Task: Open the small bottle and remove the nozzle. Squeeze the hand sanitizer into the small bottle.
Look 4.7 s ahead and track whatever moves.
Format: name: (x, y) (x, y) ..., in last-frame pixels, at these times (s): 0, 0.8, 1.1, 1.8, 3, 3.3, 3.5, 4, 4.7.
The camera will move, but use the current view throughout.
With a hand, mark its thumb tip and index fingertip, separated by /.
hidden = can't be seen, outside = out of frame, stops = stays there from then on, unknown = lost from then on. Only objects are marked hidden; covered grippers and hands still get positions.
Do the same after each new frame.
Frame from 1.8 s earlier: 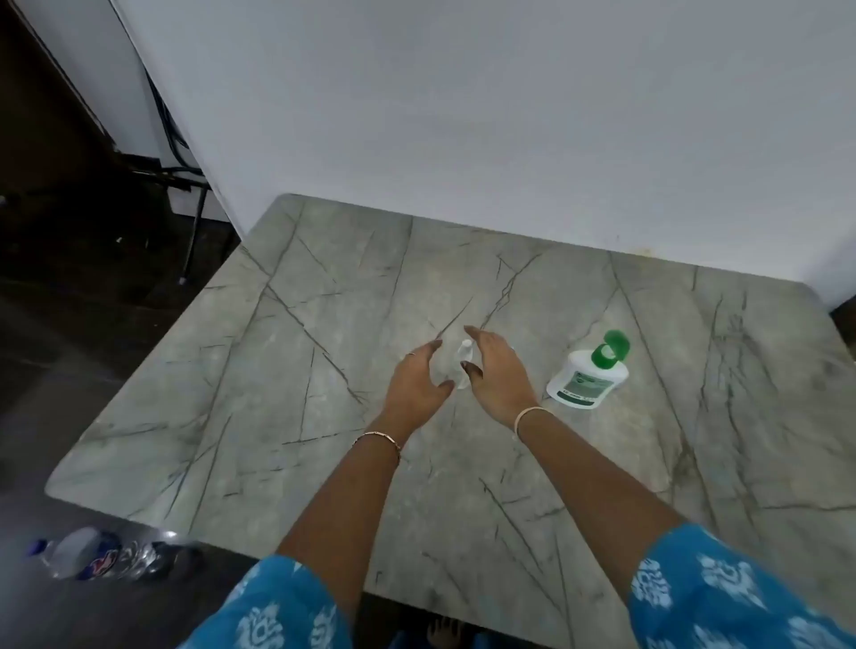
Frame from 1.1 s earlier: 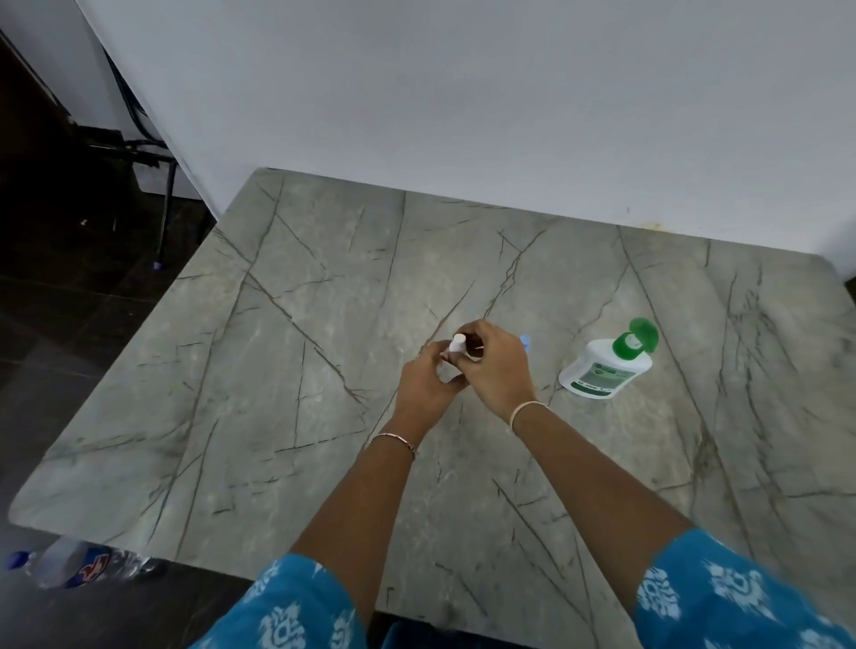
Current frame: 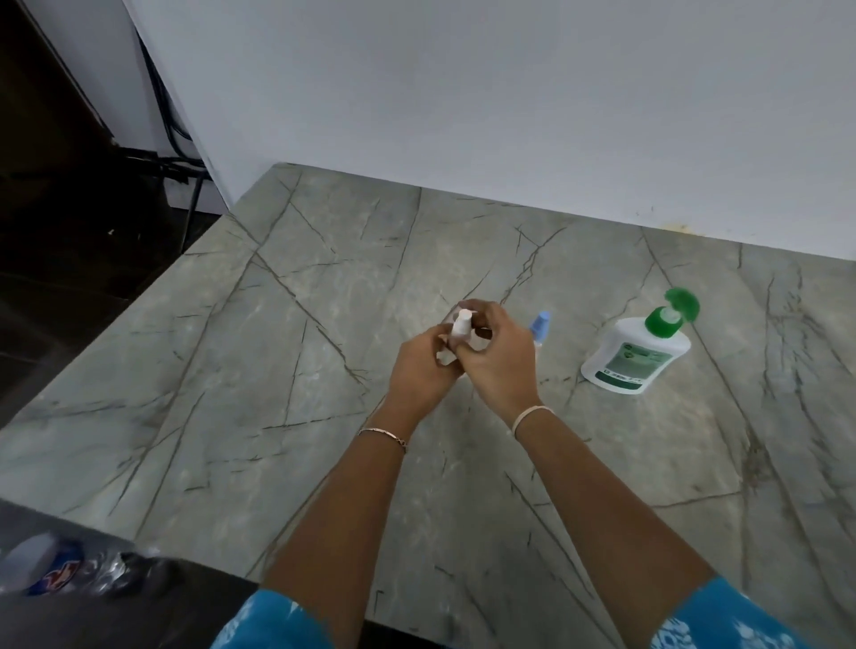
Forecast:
small clear plastic bottle: (452, 353) (457, 359) (464, 368) (471, 370) (472, 370) (473, 370) (474, 370) (491, 385) (526, 410)
white spray nozzle with tube: (461, 324) (464, 337) (468, 358) (477, 367) (550, 426) (534, 427) (529, 428) (530, 433) (539, 460)
left hand: (469, 354)/(466, 335) (468, 357)/(464, 343) (481, 366)/(467, 350) (492, 371)/(473, 344) (494, 386)/(469, 348) (494, 388)/(466, 345) (493, 392)/(466, 350) (507, 407)/(487, 364) (541, 434)/(525, 385)
right hand: (449, 334)/(460, 307) (453, 331)/(463, 304) (461, 339)/(470, 312) (458, 348)/(477, 322) (537, 381)/(549, 369) (529, 384)/(537, 375) (529, 382)/(536, 378) (524, 382)/(539, 376) (635, 368)/(658, 373)

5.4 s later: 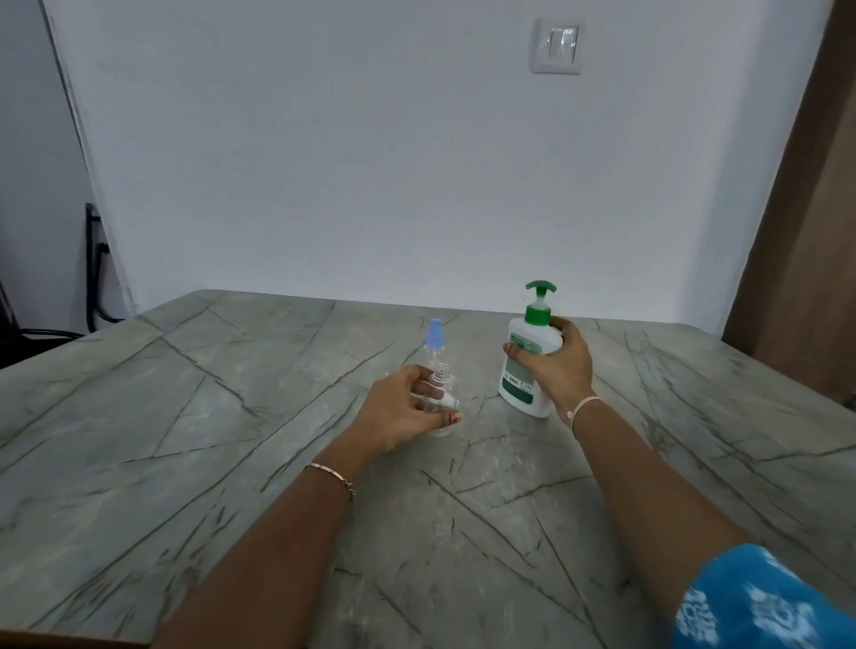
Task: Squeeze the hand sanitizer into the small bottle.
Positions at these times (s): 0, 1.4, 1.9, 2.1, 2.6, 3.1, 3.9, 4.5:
white sanitizer bottle with green pump: (531, 361) (537, 424) (537, 422) (533, 424) (525, 426) (524, 426) stops
left hand: (461, 416)/(442, 380) (462, 405)/(435, 368) (460, 405)/(440, 369) (460, 406)/(440, 369) (454, 384)/(437, 365) stops
right hand: (504, 347)/(538, 322) (484, 415)/(456, 322) (484, 413)/(453, 320) (480, 419)/(446, 328) (472, 419)/(450, 348) (473, 413)/(439, 339) (472, 411)/(451, 354) (469, 409)/(451, 356)

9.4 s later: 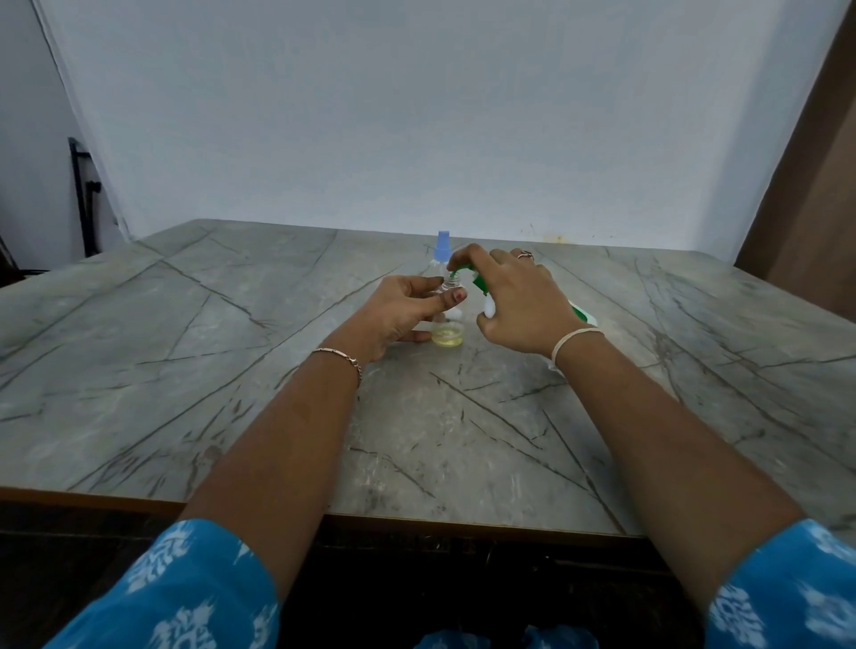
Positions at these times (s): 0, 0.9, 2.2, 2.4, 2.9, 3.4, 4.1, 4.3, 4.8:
left hand: (463, 287)/(458, 284) (464, 289)/(461, 287) (463, 287)/(457, 285) (462, 289)/(457, 286) (464, 288)/(456, 282) (470, 303)/(454, 278) (470, 313)/(449, 280) stops
right hand: (479, 313)/(456, 263) (483, 315)/(459, 256) (483, 316)/(463, 260) (483, 314)/(466, 262) (484, 317)/(463, 263) (482, 320)/(453, 254) (481, 313)/(439, 248) (476, 313)/(449, 261) (475, 310)/(453, 261)

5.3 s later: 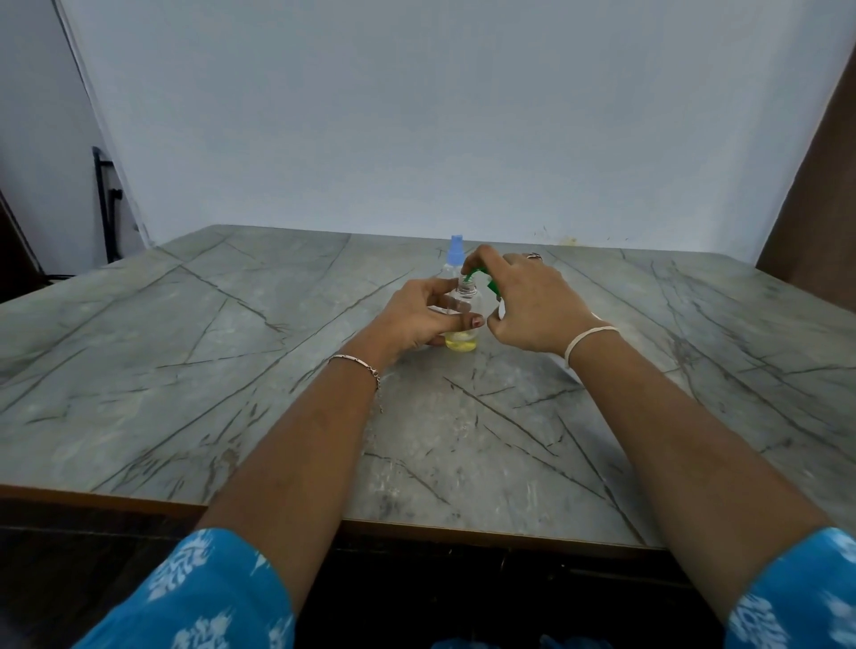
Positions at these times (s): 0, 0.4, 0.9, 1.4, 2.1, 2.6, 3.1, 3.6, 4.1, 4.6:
left hand: (484, 319)/(468, 288) (483, 319)/(469, 289) (482, 312)/(464, 285) (479, 295)/(466, 282) stops

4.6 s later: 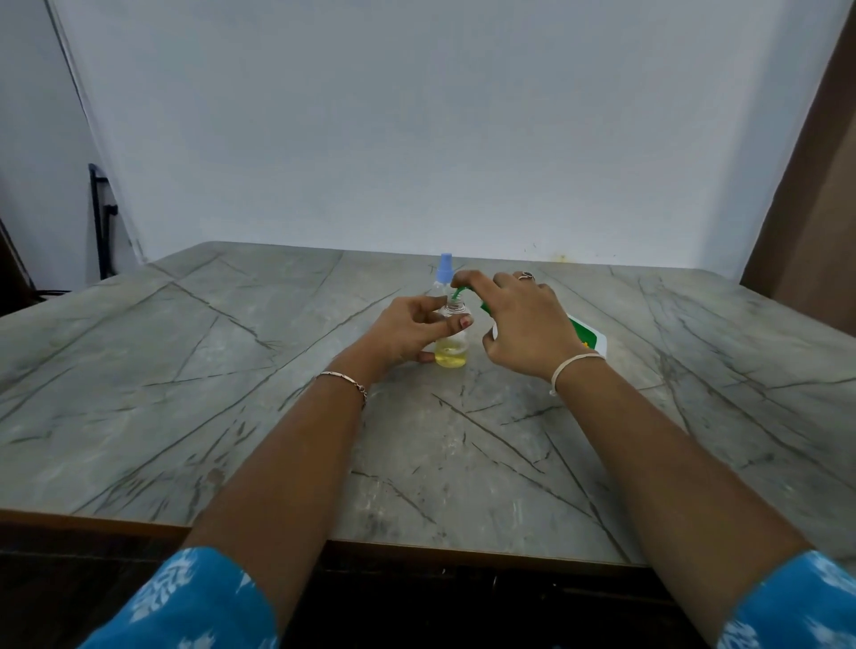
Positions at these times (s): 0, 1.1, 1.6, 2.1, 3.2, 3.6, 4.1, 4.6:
right hand: (488, 331)/(460, 276) (486, 331)/(464, 281) (482, 328)/(465, 284) (488, 332)/(466, 284) (483, 334)/(459, 273) (494, 361)/(451, 264) (501, 340)/(461, 278) (502, 337)/(455, 254)

